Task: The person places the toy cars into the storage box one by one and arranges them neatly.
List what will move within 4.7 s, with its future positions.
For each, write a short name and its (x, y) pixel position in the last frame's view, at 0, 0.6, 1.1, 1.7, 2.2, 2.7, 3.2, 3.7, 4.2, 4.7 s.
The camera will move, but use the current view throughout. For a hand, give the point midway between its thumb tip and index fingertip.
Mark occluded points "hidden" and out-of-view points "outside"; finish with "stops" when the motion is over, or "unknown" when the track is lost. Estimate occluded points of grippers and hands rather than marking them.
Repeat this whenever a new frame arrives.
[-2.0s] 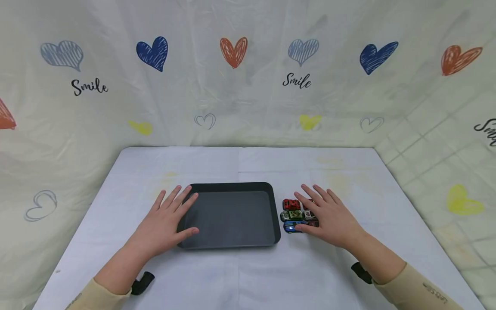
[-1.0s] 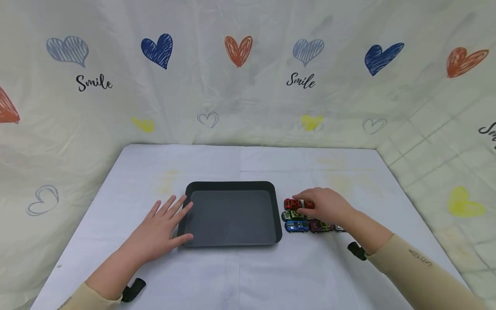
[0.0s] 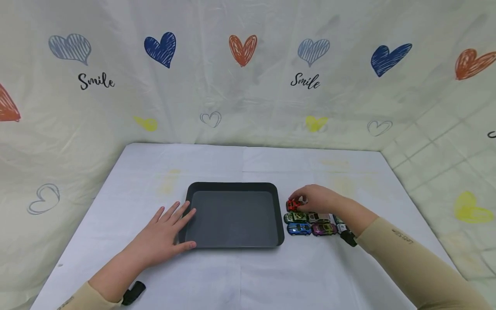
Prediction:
red toy sports car: (295, 204) (294, 197) (289, 194) (254, 200) (226, 207) (214, 221) (208, 227) (202, 230) stops
right hand: (300, 205) (300, 199) (294, 194) (258, 200) (230, 208) (217, 221) (212, 227) (205, 230) (205, 227) (210, 217)

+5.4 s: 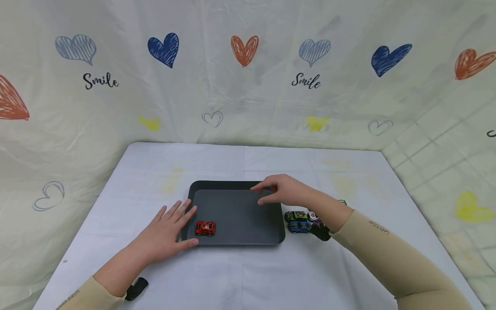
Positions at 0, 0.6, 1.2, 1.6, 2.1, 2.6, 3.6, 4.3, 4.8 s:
green camouflage toy car: (296, 216) (296, 216) (295, 215) (294, 215) (293, 209) (292, 200) (239, 193) (211, 211) (206, 212)
right hand: (261, 199) (303, 207) (302, 216) (302, 214) (300, 209) (299, 200) (244, 194) (215, 211) (211, 212)

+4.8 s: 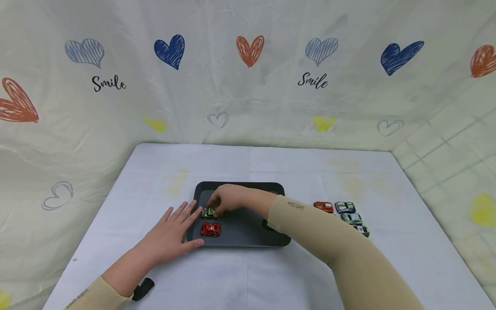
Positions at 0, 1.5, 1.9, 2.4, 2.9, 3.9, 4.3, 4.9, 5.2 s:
blue toy car: (306, 230) (306, 230) (306, 230) (306, 230) (306, 230) (305, 228) (308, 218) (296, 202) (279, 196)
right hand: (216, 213) (219, 210) (227, 201) (259, 195) (303, 213) (313, 230) (315, 220) (302, 204) (286, 198)

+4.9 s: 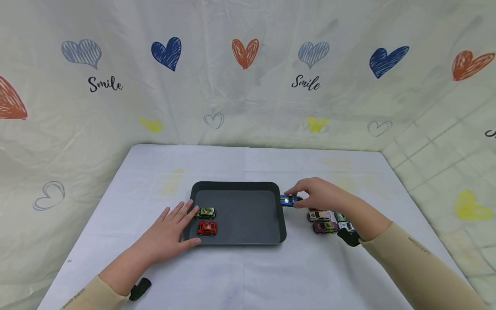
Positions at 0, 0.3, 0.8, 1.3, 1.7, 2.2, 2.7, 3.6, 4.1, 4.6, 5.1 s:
blue toy car: (291, 200) (274, 194) (239, 193) (216, 195) (208, 198) stops
right hand: (296, 201) (281, 196) (244, 194) (221, 196) (213, 199) (212, 199) (215, 194) (272, 187) (313, 203) (323, 203) (321, 204)

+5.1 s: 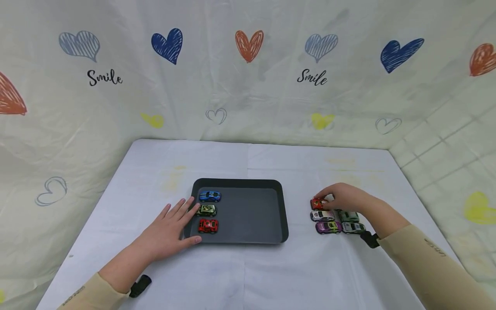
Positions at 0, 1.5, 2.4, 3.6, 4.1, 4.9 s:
orange-red toy car with white markings: (319, 204) (298, 191) (247, 191) (239, 196) stops
right hand: (325, 204) (302, 191) (250, 192) (242, 196) (244, 191) (273, 189)

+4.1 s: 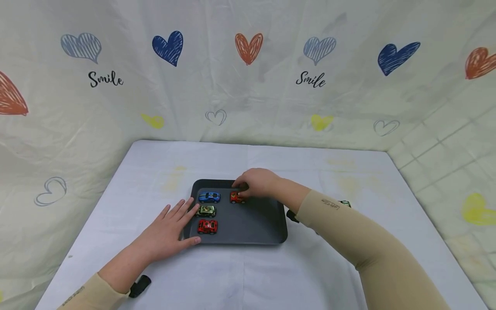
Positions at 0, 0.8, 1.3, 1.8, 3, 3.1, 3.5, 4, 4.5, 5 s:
white toy car: (319, 217) (319, 217) (319, 217) (320, 216) (317, 211) (316, 210) (306, 203) (277, 201) (249, 203) (243, 209)
right hand: (243, 192) (272, 189) (309, 206) (327, 215) (323, 212) (322, 211) (313, 203) (283, 202) (255, 205) (248, 211)

